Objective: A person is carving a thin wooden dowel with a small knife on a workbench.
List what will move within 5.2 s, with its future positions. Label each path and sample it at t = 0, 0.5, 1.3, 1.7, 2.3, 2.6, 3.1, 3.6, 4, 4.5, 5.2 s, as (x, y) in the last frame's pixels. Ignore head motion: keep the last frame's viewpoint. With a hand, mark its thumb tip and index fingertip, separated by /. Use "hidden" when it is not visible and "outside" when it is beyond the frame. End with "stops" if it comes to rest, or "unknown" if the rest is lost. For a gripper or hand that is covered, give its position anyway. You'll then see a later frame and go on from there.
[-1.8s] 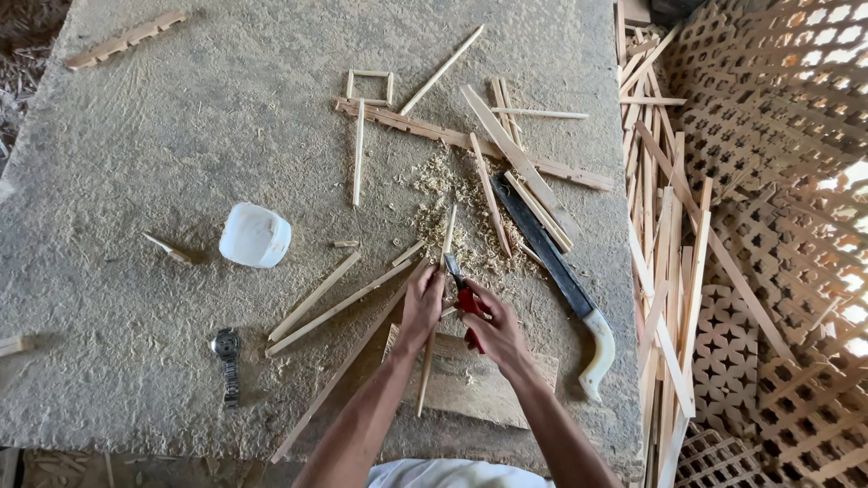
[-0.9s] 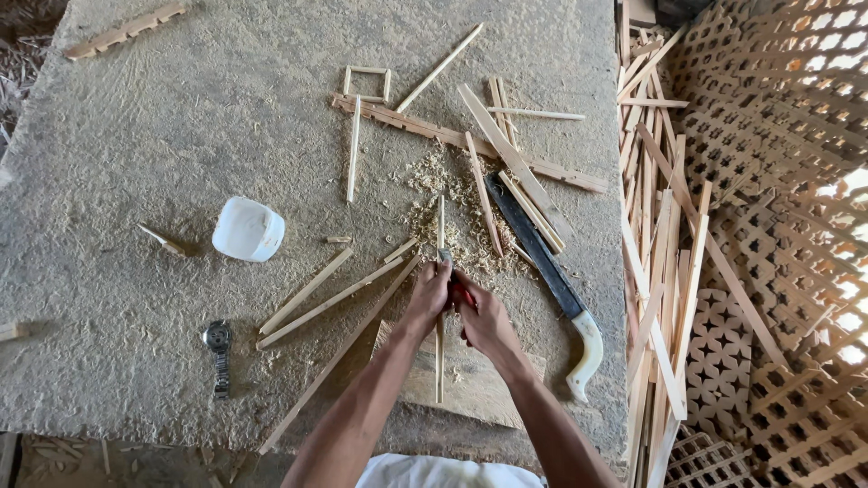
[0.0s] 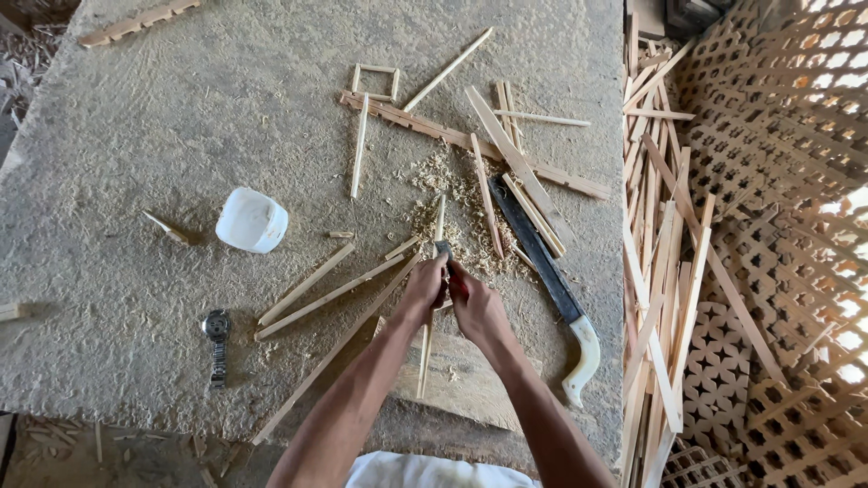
small red-handled knife: (454, 281) (452, 280) (449, 269) (452, 273) (448, 265) (448, 261) (455, 264) (455, 275) (450, 268) (448, 254) (462, 277)
right hand: (448, 288)/(448, 263) (445, 289)/(446, 262) (447, 274)/(445, 254) (449, 277)/(447, 253) (449, 274)/(446, 249) (448, 269)/(446, 243) (455, 270)/(453, 246) (453, 283)/(450, 259) (451, 274)/(448, 248) (447, 261)/(448, 237) (456, 282)/(454, 262)

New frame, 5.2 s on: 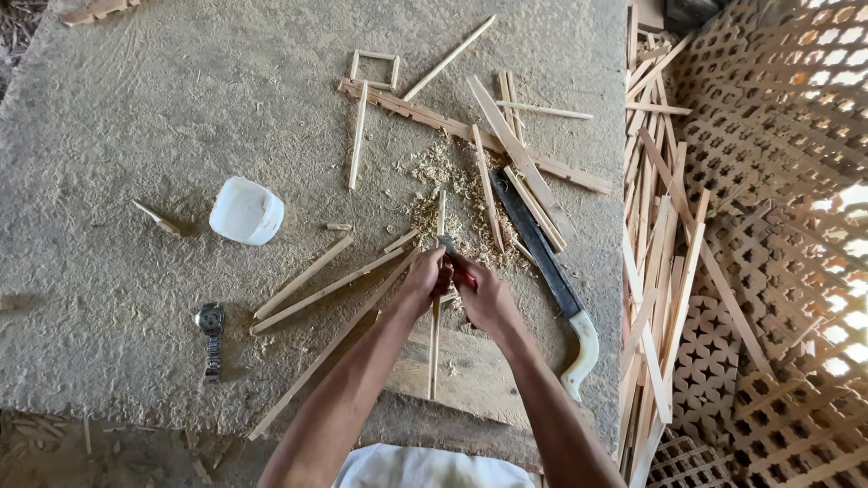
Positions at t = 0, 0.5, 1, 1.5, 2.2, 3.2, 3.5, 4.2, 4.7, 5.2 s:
small red-handled knife: (462, 272) (457, 270) (456, 268) (455, 261) (456, 252) (452, 264) (451, 260) (455, 265) (456, 275) (454, 273)
right hand: (457, 277)/(454, 257) (451, 277)/(452, 254) (454, 274)/(454, 249) (454, 265)/(454, 245) (456, 254)/(454, 232) (447, 267)/(449, 247) (450, 263)/(450, 244) (453, 271)/(451, 247) (455, 280)/(453, 256) (455, 283)/(451, 253)

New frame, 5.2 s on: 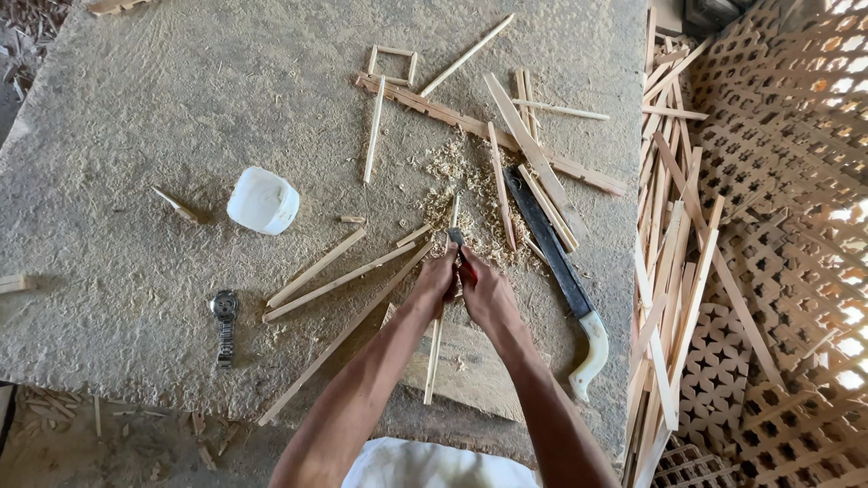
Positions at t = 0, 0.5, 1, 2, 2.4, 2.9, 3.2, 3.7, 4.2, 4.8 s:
small red-handled knife: (467, 267) (466, 266) (466, 264) (471, 281) (470, 279) (469, 275) (469, 272) (466, 282) (466, 271) (493, 283)
left hand: (454, 245)/(458, 275) (456, 243)/(463, 275) (457, 244)/(462, 275) (452, 252)/(460, 272) (458, 252)/(462, 271) (458, 251)/(463, 275) (454, 245)/(458, 269) (453, 249)/(455, 271) (458, 245)/(460, 275) (441, 277)/(443, 263)
right hand: (467, 277)/(464, 248) (465, 272)/(465, 249) (464, 267)/(465, 246) (467, 286)/(465, 261) (468, 287)/(465, 260) (468, 283)/(466, 255) (468, 280)/(467, 253) (464, 287)/(463, 261) (465, 275)/(464, 251) (483, 295)/(494, 269)

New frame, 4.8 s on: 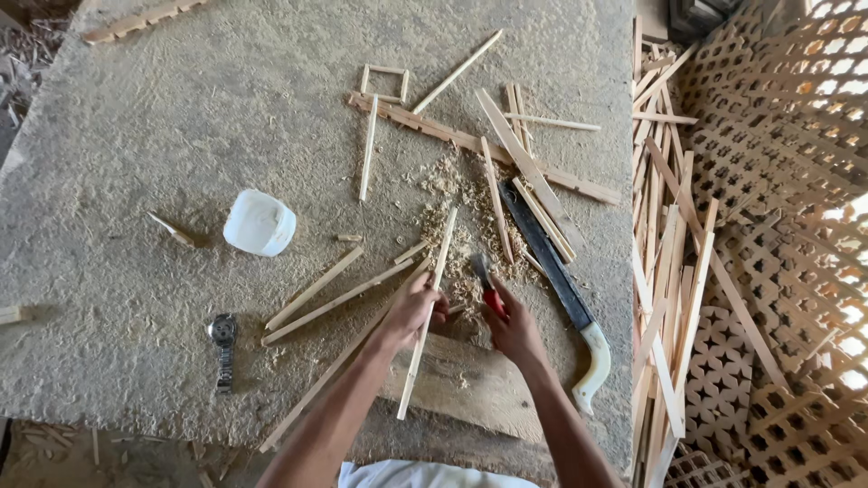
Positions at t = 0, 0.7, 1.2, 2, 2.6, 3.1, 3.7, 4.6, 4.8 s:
thin pale wooden dowel: (427, 312) (443, 299) (458, 294) (462, 295) (458, 294) (456, 293) (457, 292) stops
small red-handled knife: (492, 297) (515, 313) (514, 314) (515, 313) (510, 309) (510, 308) (518, 307) (511, 306) (507, 307)
left hand: (440, 292)/(441, 278) (414, 305)/(428, 259) (437, 318)/(469, 299) (439, 319)/(468, 288) (470, 315)/(461, 284) (467, 315)/(459, 281) (453, 310)/(467, 280) (449, 309)/(458, 279) (453, 307)/(459, 282)
right hand: (482, 310)/(492, 283) (522, 351)/(534, 321) (521, 353)/(534, 321) (522, 351)/(536, 320) (507, 324)/(521, 300) (506, 321)/(519, 301) (516, 322)/(526, 302) (514, 321)/(523, 303) (507, 323)/(518, 300)

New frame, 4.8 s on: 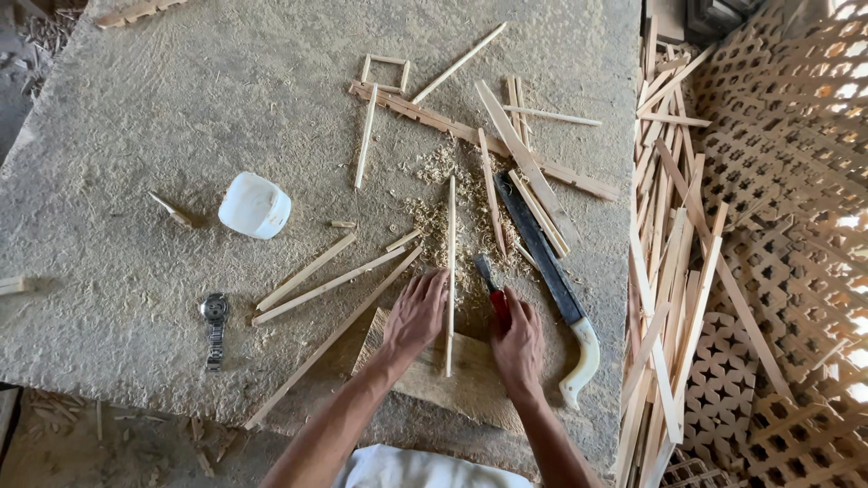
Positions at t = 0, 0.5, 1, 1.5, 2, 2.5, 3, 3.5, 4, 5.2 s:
thin pale wooden dowel: (452, 277) (451, 278) (449, 278) (449, 270) (452, 252) stops
small red-handled knife: (496, 297) (498, 298) (481, 289) (477, 265) (479, 258) (471, 253) (474, 251) (470, 247) stops
left hand: (442, 295)/(449, 271) (454, 294)/(447, 276) (446, 270)/(440, 266) (453, 254)/(452, 254) (455, 232)/(463, 237) (460, 228)/(475, 248) (458, 232)/(466, 251) (457, 231)/(465, 252) (453, 226)/(461, 247) (460, 226)/(462, 247)
right hand: (495, 313)/(508, 291) (498, 317)/(508, 289) (480, 310)/(486, 281) (475, 279)/(478, 253) (473, 266)/(476, 243) (471, 264)/(467, 240) (477, 262)/(470, 238) (474, 258)/(465, 240) (470, 253)/(458, 235) (475, 264)/(461, 238)

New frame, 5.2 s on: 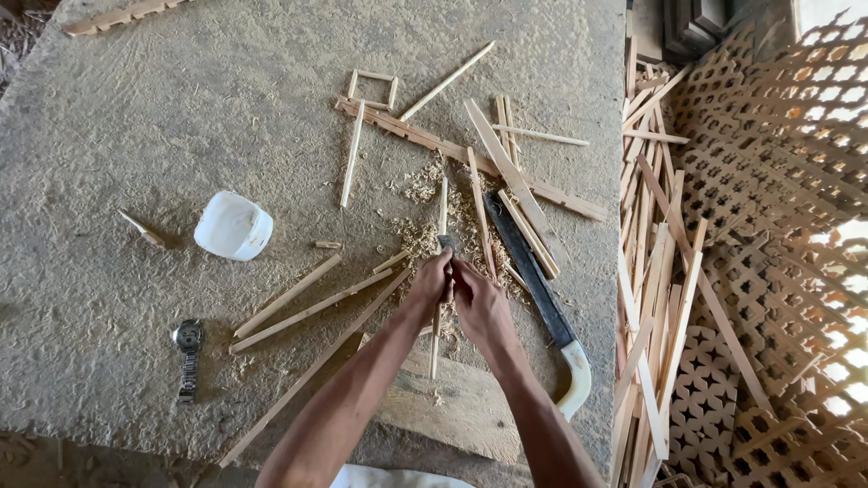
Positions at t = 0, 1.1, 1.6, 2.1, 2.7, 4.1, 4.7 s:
right hand: (467, 291)/(452, 264) (464, 281)/(454, 255) (462, 282)/(453, 259) (463, 274)/(456, 254) (461, 284)/(452, 261) stops

